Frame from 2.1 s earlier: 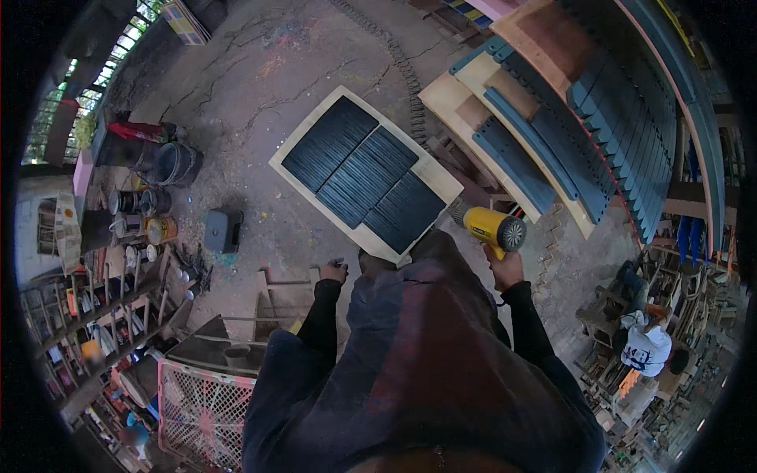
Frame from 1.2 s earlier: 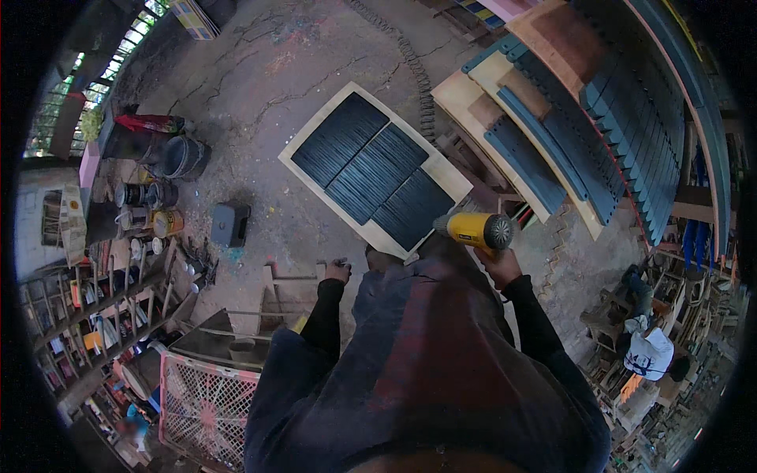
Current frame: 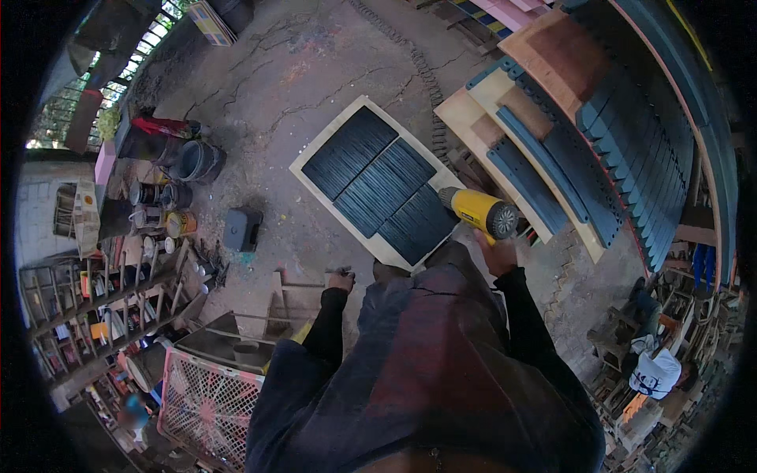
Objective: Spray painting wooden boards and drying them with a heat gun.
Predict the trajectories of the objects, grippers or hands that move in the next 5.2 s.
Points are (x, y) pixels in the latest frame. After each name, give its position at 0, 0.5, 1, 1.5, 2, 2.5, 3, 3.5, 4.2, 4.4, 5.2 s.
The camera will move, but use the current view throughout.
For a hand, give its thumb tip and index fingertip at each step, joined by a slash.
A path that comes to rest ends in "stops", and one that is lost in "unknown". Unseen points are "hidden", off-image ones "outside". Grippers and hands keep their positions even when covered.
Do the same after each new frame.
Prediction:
yellow heat gun: (480, 212) (474, 202) (468, 193) (458, 178) (453, 181) (453, 196) (478, 248) (481, 258) (468, 244) (463, 228) (401, 198)
left hand: (351, 274)/(349, 268) (350, 276)/(348, 271) (351, 283)/(349, 278) (352, 281)/(350, 277) (351, 278)/(348, 273) (353, 281)/(349, 276) (353, 284)/(349, 279) (348, 290)/(344, 285) (328, 262)/(326, 256) (312, 247)/(312, 242) (293, 252)/(292, 246)
right hand: (475, 236)/(481, 226) (471, 225)/(480, 216) (466, 217)/(471, 210) (455, 201)/(460, 193) (450, 205)/(457, 199) (452, 220)/(459, 213) (468, 271)/(473, 259) (475, 281)/(480, 268) (452, 267)/(458, 259) (445, 250)/(453, 246) (391, 222)/(400, 215)

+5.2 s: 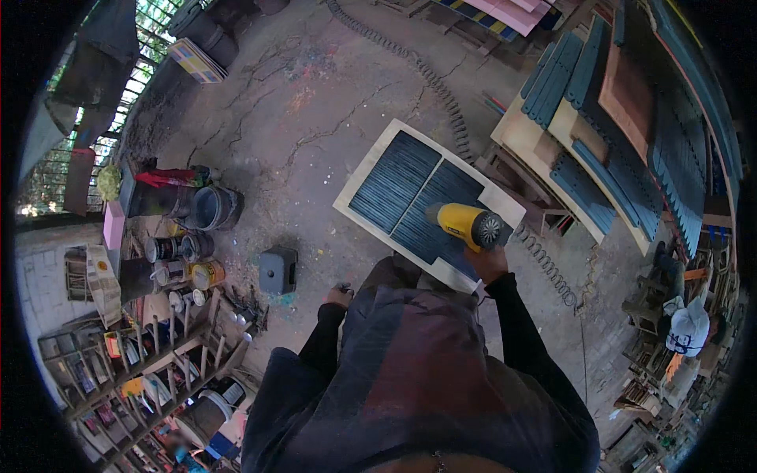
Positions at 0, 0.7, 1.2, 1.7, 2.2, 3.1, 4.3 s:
yellow heat gun: (470, 225) (418, 235) (407, 226) (400, 223) (408, 231) (459, 197) (447, 149)
left hand: (352, 290)/(348, 284) (348, 289)/(344, 283) (346, 288)/(343, 282) (343, 286)/(341, 280) (344, 280)/(342, 276) (343, 278)/(341, 273) (338, 285)/(336, 280)
right hand: (466, 249)/(471, 241) (422, 257)/(429, 251) (414, 253)/(419, 246) (406, 250)/(411, 246) (411, 252)/(420, 241) (452, 222)/(458, 215) (438, 171)/(445, 169)

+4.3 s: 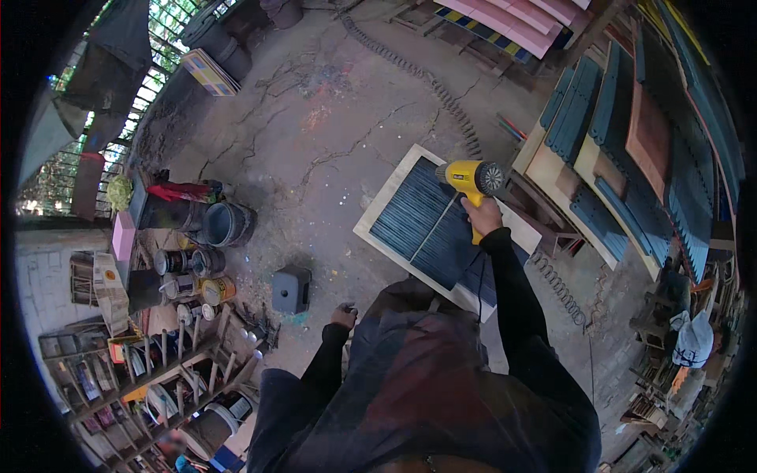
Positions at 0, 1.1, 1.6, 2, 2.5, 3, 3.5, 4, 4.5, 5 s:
yellow heat gun: (471, 179) (466, 155) (468, 156) (473, 156) (509, 177) (521, 196) (529, 236) (494, 240) (493, 221) (504, 213)
left hand: (356, 309)/(354, 304) (349, 309)/(345, 302) (351, 308)/(349, 304) (351, 308)/(349, 302) (355, 305)/(352, 301) (367, 318)/(364, 313) (371, 330)/(365, 322) (331, 244)/(331, 241) (330, 264)/(331, 259) (342, 266)/(340, 262)
right hand: (462, 201)/(468, 198) (457, 173)/(460, 178) (458, 174)/(462, 176) (463, 175)/(465, 176) (500, 196)/(500, 199) (512, 217)/(511, 221) (520, 261)/(521, 253) (476, 264)/(487, 256) (481, 245)/(490, 235) (493, 240)/(501, 229)

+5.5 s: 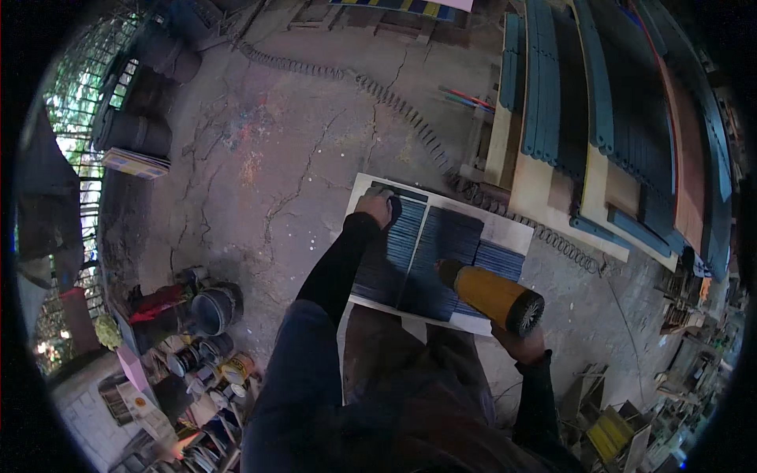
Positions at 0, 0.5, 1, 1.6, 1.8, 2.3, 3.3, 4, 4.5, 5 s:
yellow heat gun: (494, 298) (496, 317) (520, 297) (476, 223) (460, 214) (443, 204) (486, 217) (474, 234) (455, 282) (446, 307)
left hand: (388, 202)/(390, 194) (406, 206)/(404, 193) (412, 211)/(413, 198) (438, 207)/(435, 199) (441, 206)/(438, 199) (448, 204)/(445, 198) (368, 200)/(365, 191) (382, 193)/(380, 190) stops
right hand: (492, 330)/(501, 306) (500, 346)/(505, 319) (514, 329)/(520, 311) (475, 259)/(476, 238) (463, 248)/(465, 226) (443, 240)/(452, 217) (487, 255)/(489, 241) (480, 267)/(488, 243) (469, 310)/(468, 288) (470, 324)/(467, 317)

